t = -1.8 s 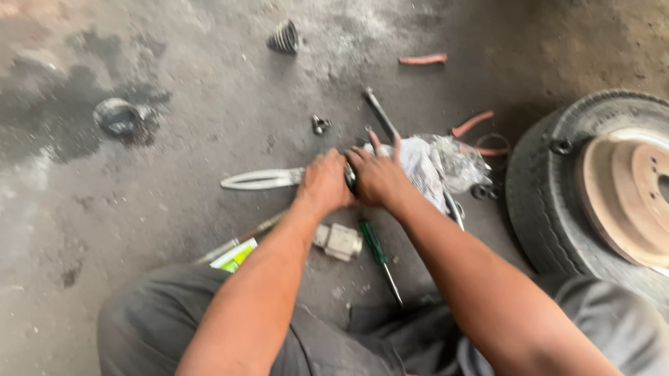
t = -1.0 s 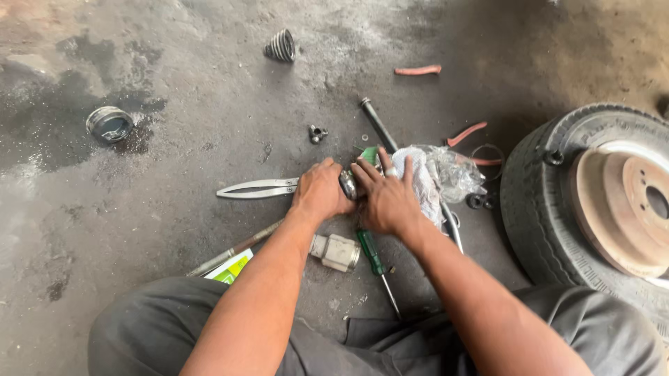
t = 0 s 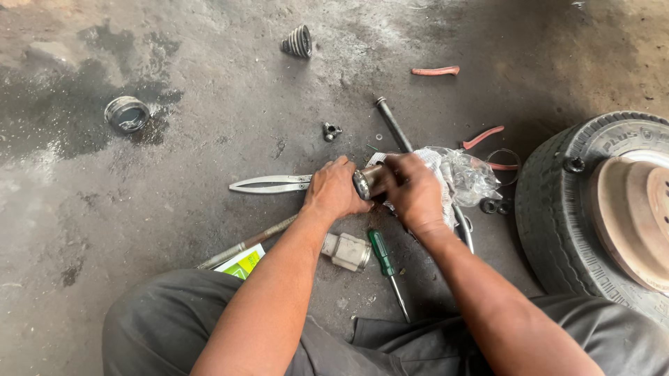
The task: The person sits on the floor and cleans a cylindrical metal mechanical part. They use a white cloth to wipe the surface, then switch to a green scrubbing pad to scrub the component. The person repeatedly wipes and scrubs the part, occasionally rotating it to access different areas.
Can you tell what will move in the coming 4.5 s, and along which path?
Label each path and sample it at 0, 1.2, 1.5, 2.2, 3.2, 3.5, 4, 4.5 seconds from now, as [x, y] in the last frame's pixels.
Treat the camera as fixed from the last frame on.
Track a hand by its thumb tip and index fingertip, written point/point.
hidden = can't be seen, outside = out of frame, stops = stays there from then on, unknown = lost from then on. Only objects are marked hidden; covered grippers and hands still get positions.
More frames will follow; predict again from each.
cylindrical metal axle joint with shaft: [369, 182] [363, 186] [360, 186] [360, 183] [354, 178] stops
right hand: [383, 171]/[387, 161] [386, 240]/[372, 183] [378, 235]/[369, 174] [372, 216]/[362, 150] [373, 226]/[370, 163] [371, 216]/[366, 154] [374, 203]/[362, 160] [372, 208]/[363, 160]

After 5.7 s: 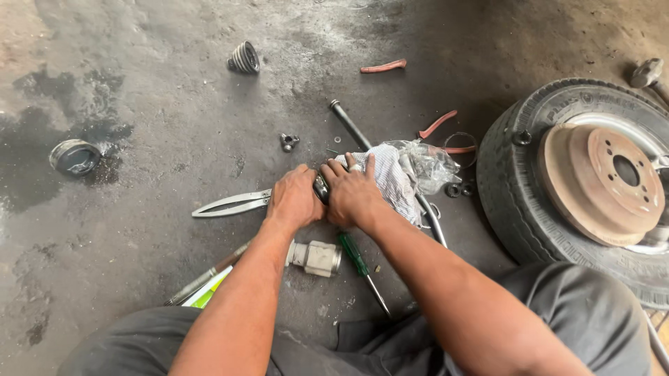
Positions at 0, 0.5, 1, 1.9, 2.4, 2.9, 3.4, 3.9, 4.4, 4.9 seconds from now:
cylindrical metal axle joint with shaft: [322, 187] [335, 185] [330, 187] [339, 182] [341, 189] [338, 190] [336, 186] stops
green and red abrasive pad: hidden [368, 197] hidden hidden hidden [351, 189] [343, 185] [343, 199] [353, 188] [364, 191]
left hand: [321, 198]/[314, 180] [336, 214]/[314, 182] stops
right hand: [335, 216]/[327, 164] [394, 193]/[406, 166] [379, 208]/[373, 203] [382, 229]/[392, 209] [384, 199]/[375, 182] [348, 200]/[350, 190] [355, 193]/[352, 183] [344, 205]/[342, 191] [356, 195]/[349, 183] [365, 201]/[359, 191]

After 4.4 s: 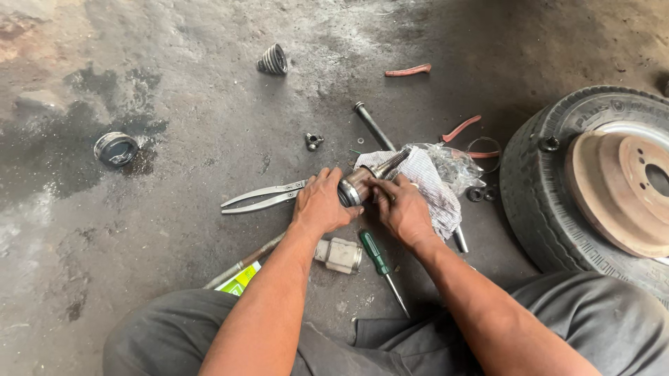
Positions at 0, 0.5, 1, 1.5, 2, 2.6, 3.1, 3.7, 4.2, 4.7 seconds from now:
green and red abrasive pad: [376, 185] [387, 188] [434, 183] stops
small flat metal blade: [456, 262] [456, 262] [455, 268] [418, 255] [377, 181] hidden hidden hidden hidden hidden
right hand: [378, 192]/[371, 181] [386, 199]/[380, 189] [449, 275]/[462, 259] [414, 248]/[418, 246] [385, 185]/[387, 182] [369, 207]/[369, 191] [367, 207]/[374, 201] [370, 198]/[375, 196] [365, 209]/[369, 202] [372, 194]/[375, 193]

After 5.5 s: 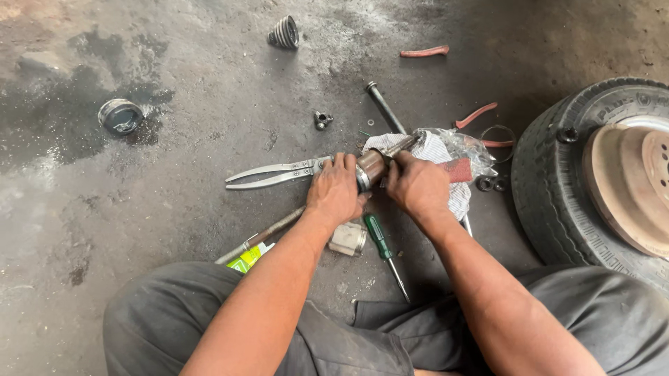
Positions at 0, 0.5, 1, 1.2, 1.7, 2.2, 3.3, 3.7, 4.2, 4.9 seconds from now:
right hand: [390, 160]/[393, 160] [381, 167]/[390, 169] [372, 188]/[373, 174] [376, 181]/[379, 179] [377, 181]/[381, 178] [390, 166]/[393, 168] [371, 176]/[374, 172] [373, 172]/[380, 173] [369, 173]/[375, 171] [369, 175]/[372, 167]

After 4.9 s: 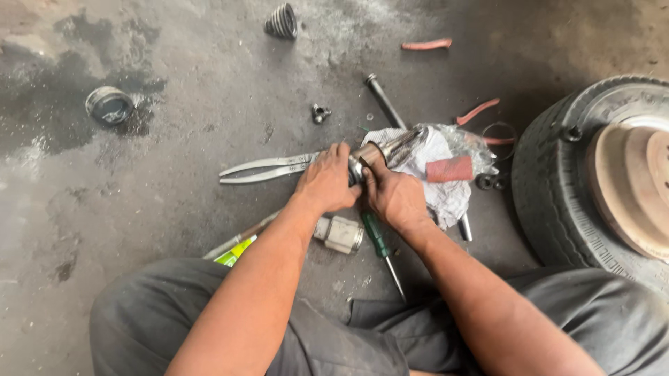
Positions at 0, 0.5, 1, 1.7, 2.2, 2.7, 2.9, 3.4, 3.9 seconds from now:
right hand: [368, 172]/[372, 163] [376, 160]/[382, 161] [378, 153]/[384, 157] [369, 169]/[376, 167] [376, 158]/[385, 162] [377, 157]/[384, 160] [375, 164]/[381, 166] [381, 158]/[388, 164] [379, 161]/[387, 169]

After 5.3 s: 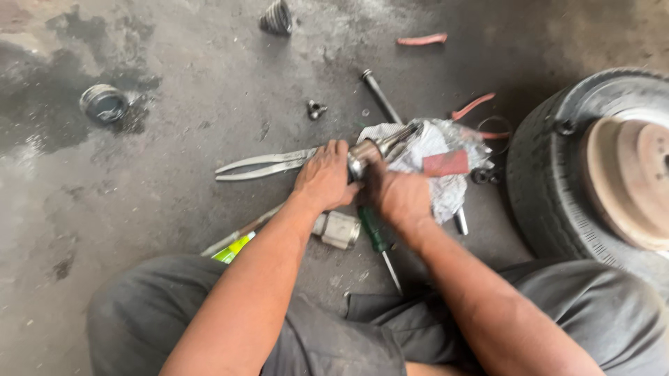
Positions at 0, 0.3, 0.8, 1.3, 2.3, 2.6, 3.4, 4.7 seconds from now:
right hand: [370, 179]/[380, 175] [365, 185]/[374, 179] [367, 179]/[372, 173] [361, 174]/[371, 179] [374, 154]/[378, 163] [369, 160]/[376, 171] [369, 155]/[380, 172] [363, 163]/[375, 173]

